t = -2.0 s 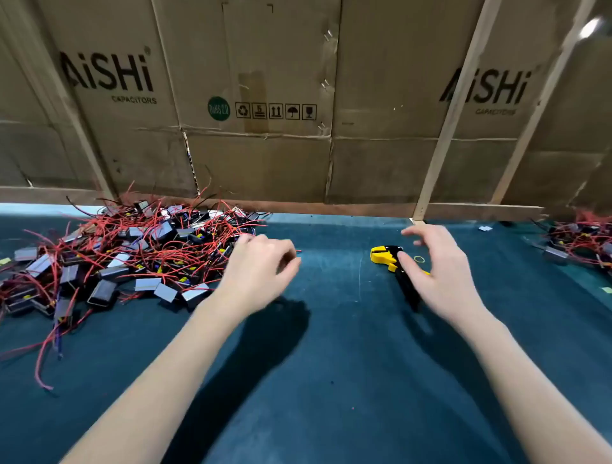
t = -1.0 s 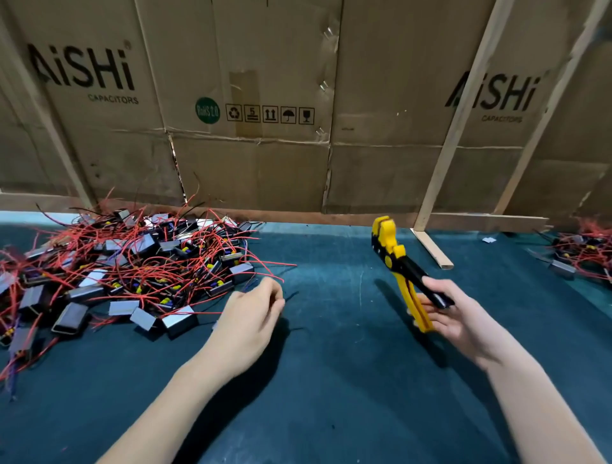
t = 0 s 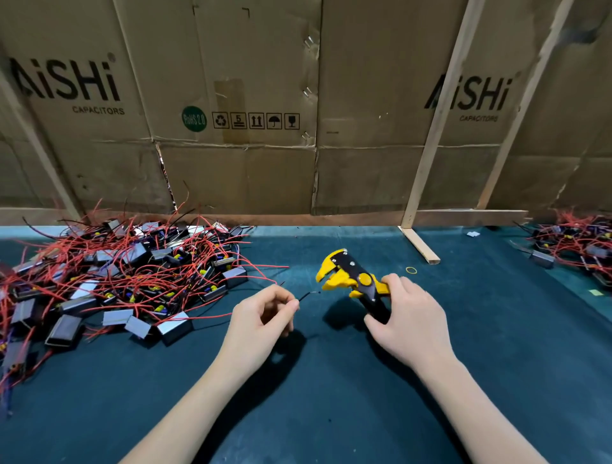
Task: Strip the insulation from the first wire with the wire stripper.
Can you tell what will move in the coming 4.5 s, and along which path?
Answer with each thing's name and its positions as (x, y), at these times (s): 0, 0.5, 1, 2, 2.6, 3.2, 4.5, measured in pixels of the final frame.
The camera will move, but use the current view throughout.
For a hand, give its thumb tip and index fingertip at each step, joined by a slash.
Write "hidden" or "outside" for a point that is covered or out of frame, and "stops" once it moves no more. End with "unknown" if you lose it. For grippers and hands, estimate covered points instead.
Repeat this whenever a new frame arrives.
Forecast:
yellow and black wire stripper: (361, 280) (349, 288) (345, 291) (365, 280) (384, 271) (366, 277) (345, 294)
black capacitor with red, blue and black wires: hidden hidden hidden (254, 342) (255, 340) (279, 357) (282, 369)
left hand: (293, 304)/(293, 313) (295, 306)/(292, 316) (296, 306)/(294, 317) (265, 286)/(279, 287) (262, 314)/(265, 314) (295, 303)/(293, 316) (300, 307)/(298, 324)
right hand: (369, 316)/(383, 295) (360, 322)/(379, 306) (361, 328)/(378, 308) (364, 305)/(391, 293) (373, 291)/(384, 286) (359, 296)/(389, 295) (358, 323)/(380, 322)

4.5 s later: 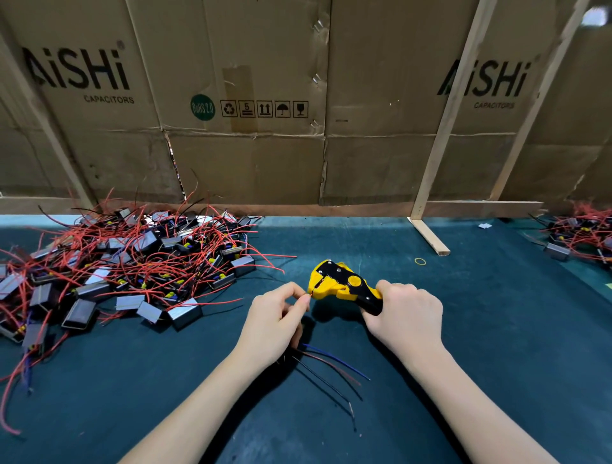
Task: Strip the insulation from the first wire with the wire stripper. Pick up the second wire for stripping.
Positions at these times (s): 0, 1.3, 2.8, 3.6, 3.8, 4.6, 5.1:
yellow and black wire stripper: (353, 283) (359, 287) (402, 255) (401, 257) (401, 258) (390, 262) (378, 273)
black capacitor with red, blue and black wires: (289, 355) hidden (470, 289) stops
black capacitor with red and black wires: (185, 313) hidden (260, 288) (297, 326) (297, 326) (295, 315) hidden
left hand: (307, 296)/(305, 311) (213, 298)/(202, 289) (269, 300)/(262, 292) (287, 329)/(261, 332) (258, 301)/(223, 321) (318, 315)/(311, 305) (310, 306)/(315, 313)
right hand: (365, 313)/(387, 312) (359, 294)/(351, 335) (386, 269)/(379, 287) (379, 277)/(377, 286) (379, 277)/(378, 285) (372, 284)/(381, 299) (375, 293)/(405, 288)

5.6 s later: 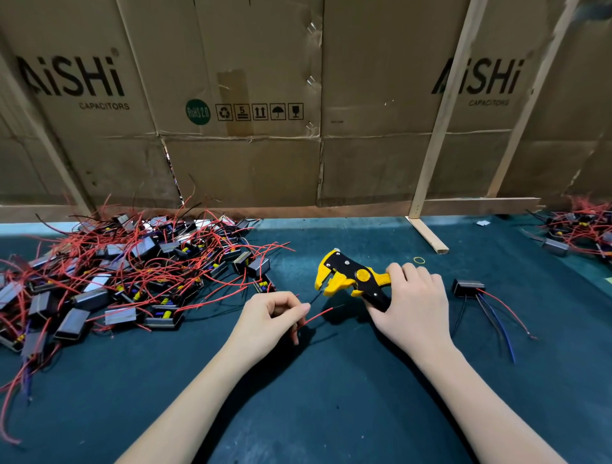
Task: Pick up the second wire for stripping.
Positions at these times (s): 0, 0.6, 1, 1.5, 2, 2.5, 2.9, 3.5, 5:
yellow and black wire stripper: (361, 276) (355, 285) (374, 271) (366, 280) (368, 279) (384, 268) (360, 275) (355, 276) (354, 280)
left hand: (306, 307)/(299, 327) (308, 309)/(298, 329) (295, 304)/(303, 304) (309, 307)/(307, 323) (303, 304)/(310, 315) (294, 297)/(295, 310) (306, 301)/(307, 316) (308, 303)/(309, 317) (306, 305)/(311, 321)
right hand: (366, 299)/(396, 286) (367, 307)/(393, 305) (375, 294)/(408, 283) (370, 301)/(401, 291) (372, 302)/(402, 291) (384, 289)/(419, 276) (366, 293)/(398, 284) (364, 293)/(390, 287) (362, 300)/(389, 294)

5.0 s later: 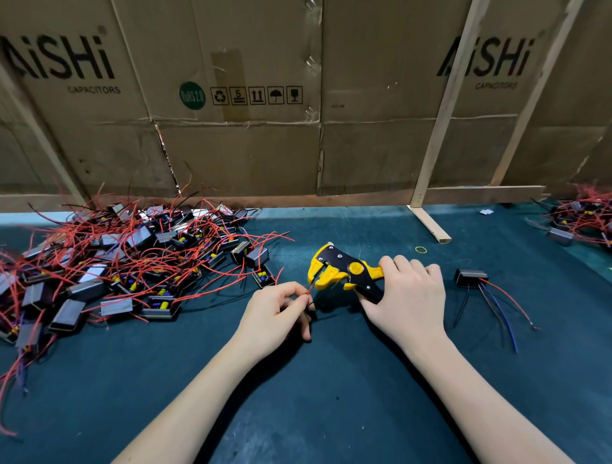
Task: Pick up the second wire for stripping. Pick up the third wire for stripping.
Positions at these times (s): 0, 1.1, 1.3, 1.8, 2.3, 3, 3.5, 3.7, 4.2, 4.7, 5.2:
yellow and black wire stripper: (355, 270) (412, 243) (417, 234) (392, 243) (432, 235) (359, 270) (351, 271) (349, 271) (347, 276) (359, 269) (357, 273)
black capacitor with red and black wires: hidden (290, 316) (376, 283) (415, 278) (456, 272) stops
black capacitor with red wires and yellow parts: (263, 277) (263, 277) (263, 277) (269, 285) (287, 304) (280, 301) stops
left hand: (306, 295)/(311, 311) (313, 315)/(291, 301) (333, 323)/(334, 283) (268, 295)/(276, 276) (306, 307)/(307, 302) (299, 297)/(301, 298) (300, 299)/(294, 288) (300, 298)/(296, 289) (301, 299)/(294, 290) (297, 298)/(307, 297) (306, 297)/(304, 301)
right hand: (363, 290)/(390, 284) (396, 256)/(421, 270) (397, 248)/(414, 268) (391, 244)/(377, 264) (413, 239)/(399, 262) (356, 292)/(391, 281) (359, 290)/(391, 278) (357, 290)/(390, 279) (357, 301)/(385, 293) (361, 290)/(395, 277) (360, 295)/(394, 284)

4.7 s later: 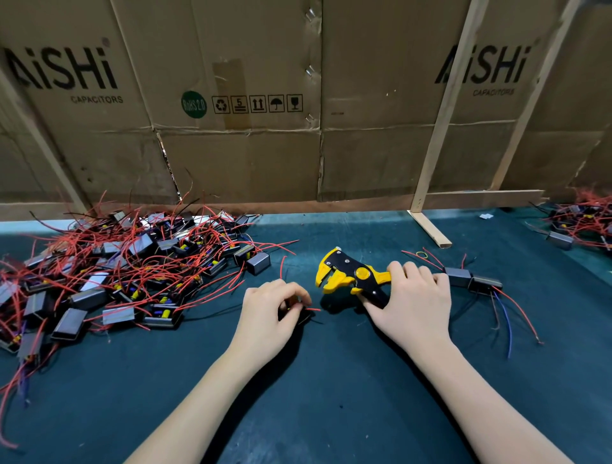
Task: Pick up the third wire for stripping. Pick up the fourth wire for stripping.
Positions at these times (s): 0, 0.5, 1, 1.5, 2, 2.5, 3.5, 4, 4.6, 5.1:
yellow and black wire stripper: (361, 275) (358, 279) (354, 279) (353, 278) (396, 255) (376, 256) (384, 256) (389, 260) (389, 258) (379, 263)
black capacitor with red wires and yellow parts: (286, 308) (285, 305) (285, 304) (284, 303) (340, 290) (370, 284) (433, 270) stops
black capacitor with red and purple wires: (257, 263) (257, 263) (257, 263) (257, 263) (257, 263) (259, 262) (279, 281) (303, 319) (301, 318) (300, 329)
left hand: (299, 305)/(309, 304) (308, 304)/(306, 307) (304, 298)/(304, 305) (304, 297)/(304, 304) (327, 313)/(334, 266) (257, 283)/(251, 258) (281, 288)/(278, 272) (293, 319)/(296, 321) (300, 305)/(282, 275) (306, 301)/(307, 282)
right hand: (363, 296)/(397, 283) (361, 301)/(395, 290) (360, 304)/(392, 294) (356, 297)/(386, 304) (382, 270)/(408, 277) (374, 259)/(350, 288) (369, 270)/(358, 292) (362, 287)/(364, 292) (363, 287)/(361, 283) (350, 299)/(352, 298)

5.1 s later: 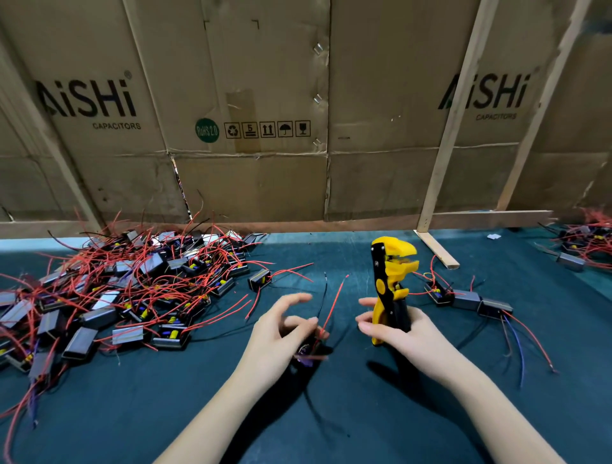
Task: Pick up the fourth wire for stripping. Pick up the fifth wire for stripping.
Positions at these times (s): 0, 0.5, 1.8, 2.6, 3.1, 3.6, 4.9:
yellow and black wire stripper: (386, 286) (399, 278) (367, 303) (377, 294) (368, 300) (370, 301) (384, 305)
black capacitor with red and purple wires: (307, 352) (285, 382) (284, 376) (284, 378) (282, 379) (281, 379) (382, 381)
black capacitor with red wires: (259, 279) (259, 279) (259, 279) (259, 279) (259, 279) (259, 279) (275, 285)
left hand: (313, 324)/(314, 304) (316, 326)/(317, 337) (311, 320)/(313, 335) (320, 319)/(320, 337) (320, 325)/(319, 347) (321, 326)/(318, 347) (261, 315)/(277, 297)
right hand: (357, 323)/(359, 321) (382, 295)/(404, 308) (361, 320)/(398, 324) (371, 318)/(408, 314) (365, 324)/(399, 313) (369, 325)/(403, 318) (378, 329)/(378, 344)

